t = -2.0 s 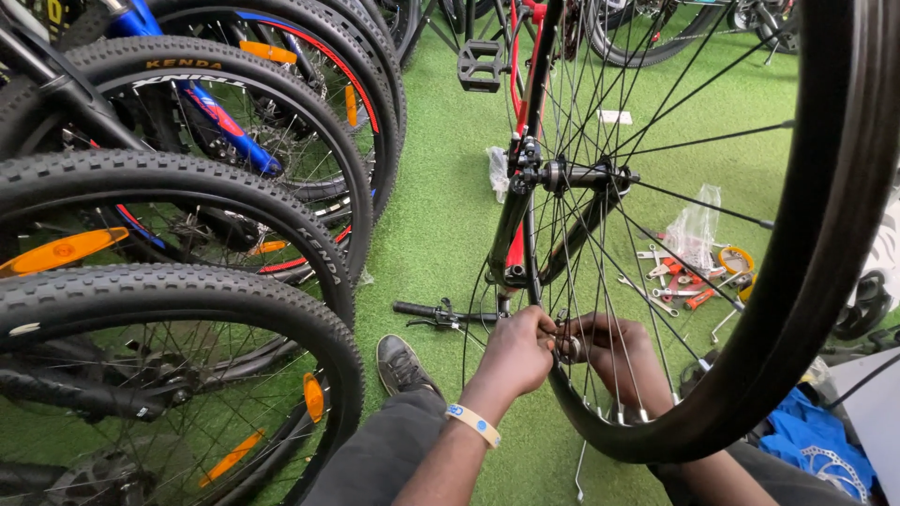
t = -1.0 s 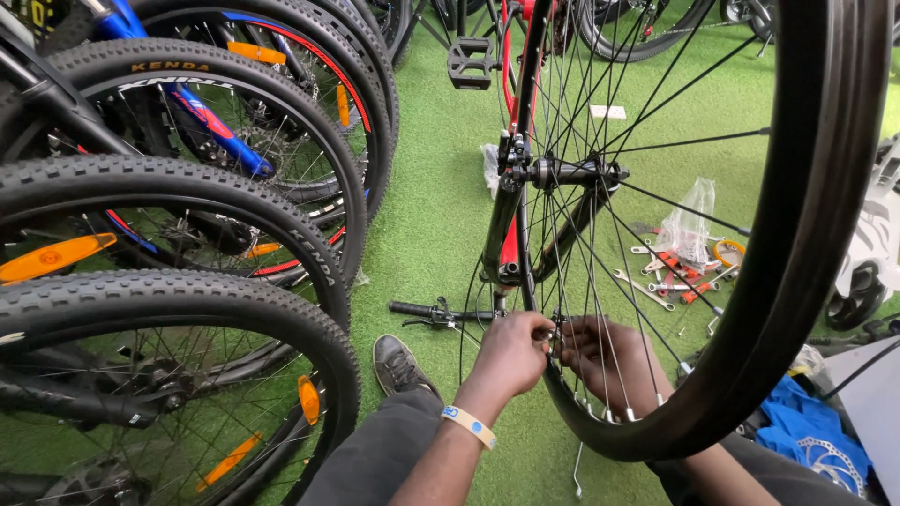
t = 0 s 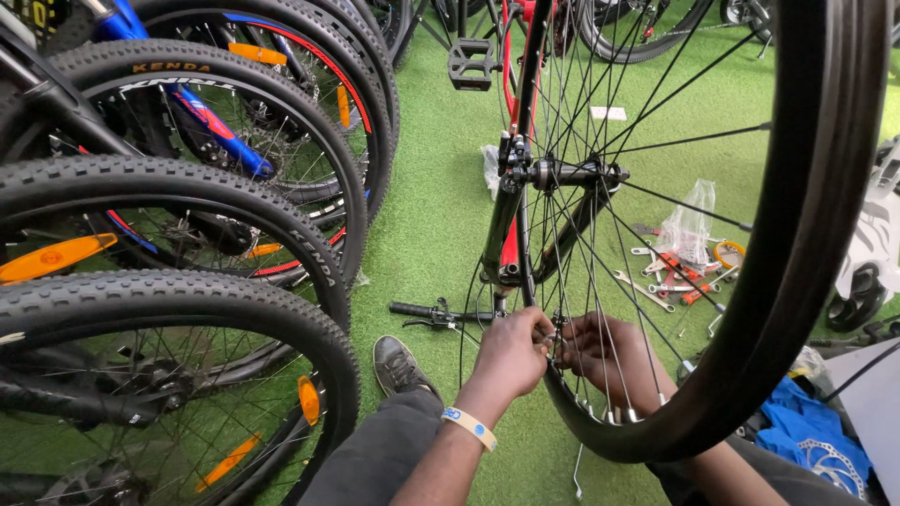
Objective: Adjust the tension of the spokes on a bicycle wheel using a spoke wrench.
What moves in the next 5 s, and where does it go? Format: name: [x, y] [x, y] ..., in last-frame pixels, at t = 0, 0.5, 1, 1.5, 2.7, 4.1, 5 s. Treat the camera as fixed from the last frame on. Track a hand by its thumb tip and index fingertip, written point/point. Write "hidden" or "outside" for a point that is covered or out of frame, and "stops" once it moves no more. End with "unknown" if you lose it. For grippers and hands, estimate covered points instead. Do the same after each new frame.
left hand: [543, 359]/[552, 340] [536, 357]/[550, 339] [563, 365]/[550, 342] [559, 350]/[551, 331] [579, 351]/[561, 336] [566, 345]/[553, 339] [566, 349]/[551, 337]

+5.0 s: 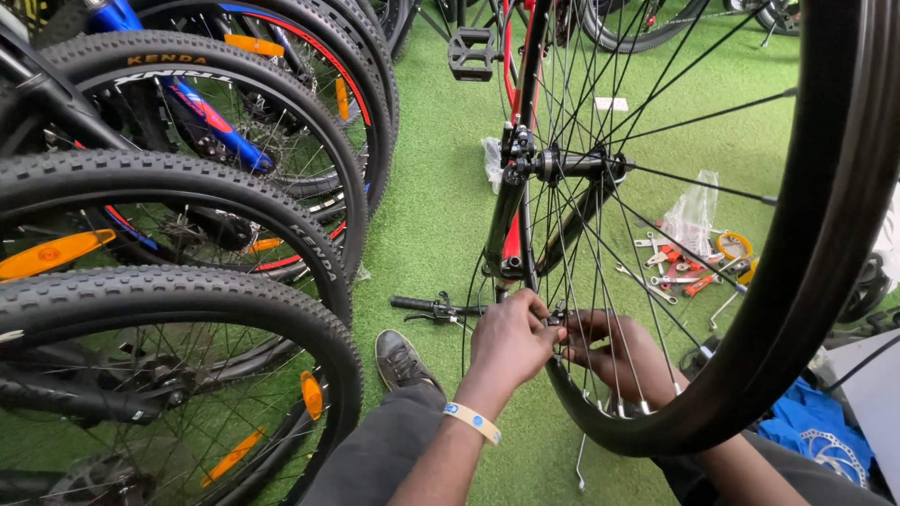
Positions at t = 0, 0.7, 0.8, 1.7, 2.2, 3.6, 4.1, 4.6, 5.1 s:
left hand: [562, 338]/[547, 326] [557, 331]/[550, 325] [558, 323]/[548, 323] [559, 327]/[556, 334] [554, 331]/[553, 333] [568, 330]/[547, 337] [555, 337]/[552, 317] [567, 339]/[547, 351] [563, 337]/[547, 341]
right hand: [561, 355]/[559, 334] [556, 348]/[546, 331] [556, 349]/[546, 330] [574, 339]/[572, 328] [549, 339]/[552, 325] [570, 345]/[559, 338] [555, 342]/[556, 329] [561, 340]/[562, 328] [549, 352]/[551, 326]

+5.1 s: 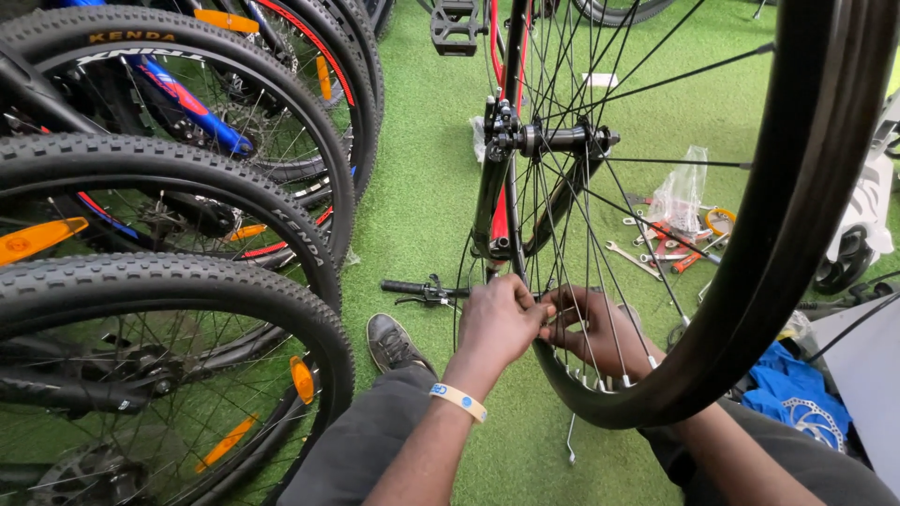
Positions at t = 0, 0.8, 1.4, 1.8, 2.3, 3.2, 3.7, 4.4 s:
black spoked bicycle wheel without tire: [647, 143] [648, 143] [650, 144] [651, 145] [651, 144] [653, 143] [651, 144] [598, 130]
left hand: [554, 318]/[538, 322] [549, 310]/[537, 323] [552, 324]/[544, 311] [556, 315]/[537, 318] [549, 314]/[541, 319] [549, 315]/[536, 319] [547, 315]/[535, 308] [548, 296]/[528, 304]
right hand: [541, 333]/[543, 307] [551, 323]/[555, 313] [546, 328]/[548, 313] [544, 331]/[546, 310] [537, 342]/[542, 311] [553, 323]/[540, 304] [536, 337]/[542, 308] [535, 312]/[534, 287]

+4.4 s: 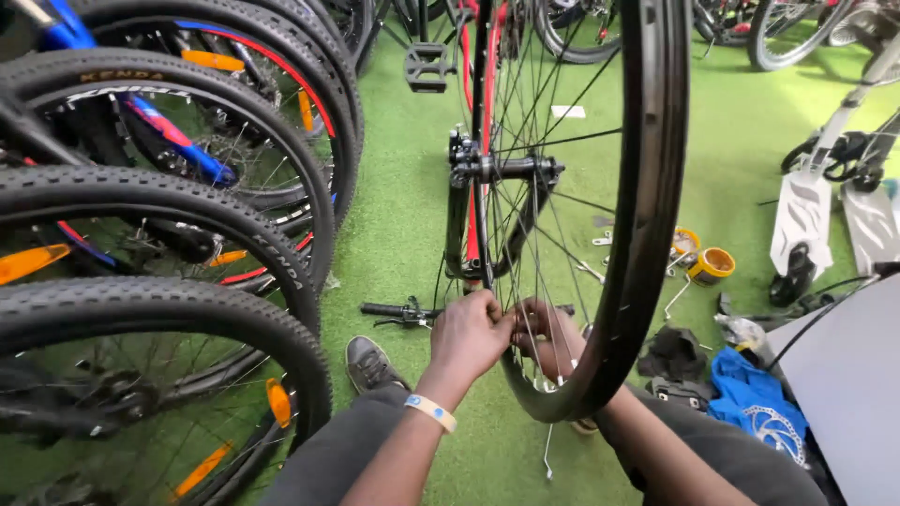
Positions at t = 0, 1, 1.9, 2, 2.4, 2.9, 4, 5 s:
black spoked bicycle wheel without tire: [555, 169] [560, 174] [558, 190] [559, 192] [570, 189] [571, 189] [549, 182] [555, 180]
small round silver spoke wrench: [512, 327] hidden [508, 351] [507, 347] [507, 346] [514, 349] [493, 345] [503, 334]
left hand: [517, 320]/[501, 329] [539, 326]/[522, 336] [505, 343]/[495, 342] [504, 347]/[495, 349] [508, 357]/[498, 364] [513, 350]/[502, 368] [497, 350]/[496, 339] [510, 346]/[504, 348]
right hand: [509, 336]/[508, 312] [528, 336]/[522, 322] [502, 360]/[503, 335] [504, 359]/[502, 336] [508, 356]/[515, 341] [513, 359]/[511, 346] [499, 357]/[496, 341] [508, 349]/[513, 329]

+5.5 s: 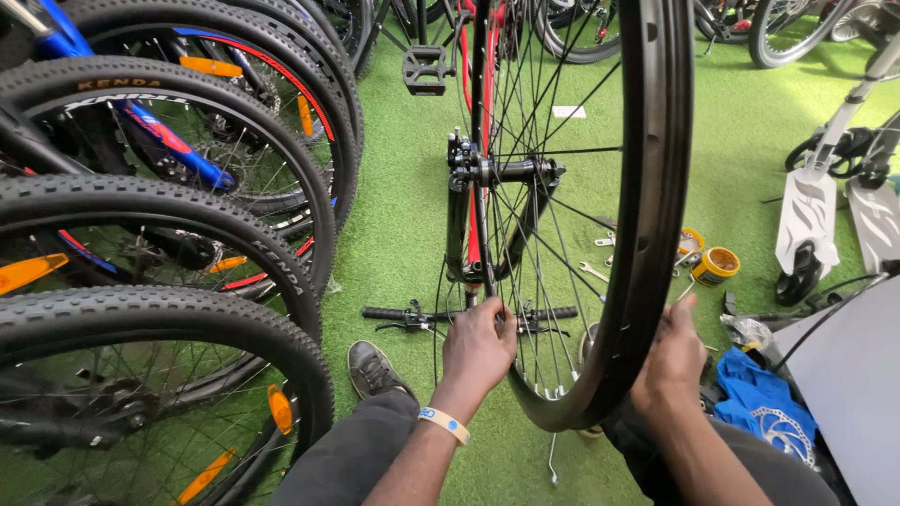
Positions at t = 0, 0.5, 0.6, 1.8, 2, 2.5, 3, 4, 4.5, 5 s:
black spoked bicycle wheel without tire: [558, 171] [559, 172] [558, 173] [545, 162] [544, 163] [549, 155] [552, 155] [540, 166] [536, 160] [540, 156]
left hand: [513, 324]/[512, 333] [512, 321]/[510, 326] [512, 320]/[510, 325] [511, 310]/[519, 303] [510, 311]/[516, 307] [492, 306]/[490, 315] [487, 306]/[487, 310] [489, 309]/[494, 313] [491, 307]/[500, 303] [500, 304]/[507, 300]
right hand: [689, 293]/[644, 302] [885, 272]/[784, 232] [796, 230]/[735, 221] [598, 255]/[576, 253] [563, 257]/[543, 254] [506, 306]/[513, 310] [501, 326]/[495, 310] [725, 327]/[705, 327] [804, 358]/[758, 348] [813, 352]/[765, 341]

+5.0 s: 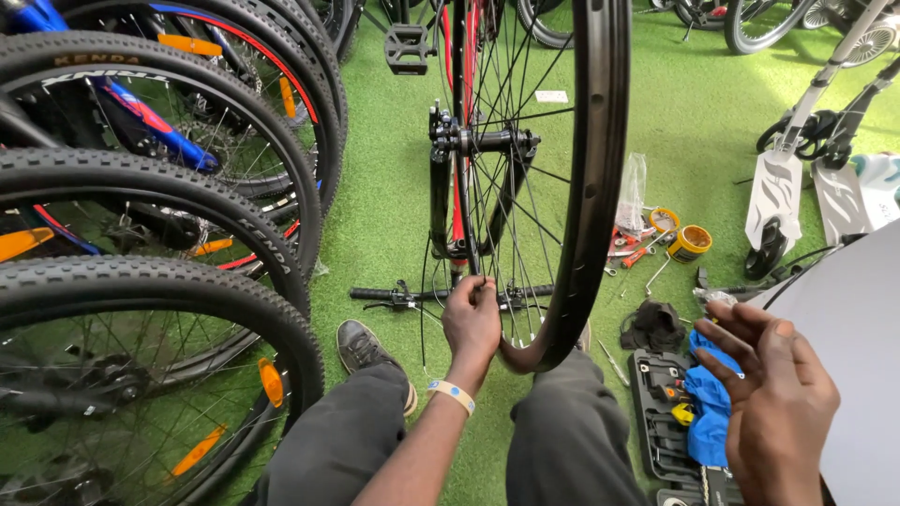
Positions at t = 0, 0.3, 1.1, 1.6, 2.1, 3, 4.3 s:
black spoked bicycle wheel without tire: [527, 142] [521, 141] [519, 139] [527, 134] [541, 136] [552, 133] [555, 134]
left hand: [490, 287]/[497, 283] [491, 285]/[496, 281] [498, 284]/[494, 278] [481, 281]/[490, 281] [488, 288]/[494, 283] [504, 276]/[500, 274] [508, 270]/[511, 270]
right hand: [782, 322]/[739, 314] [759, 318]/[722, 312] [500, 300]/[496, 279] [482, 295]/[480, 283] [501, 295]/[494, 285] [528, 284]/[531, 272] unknown

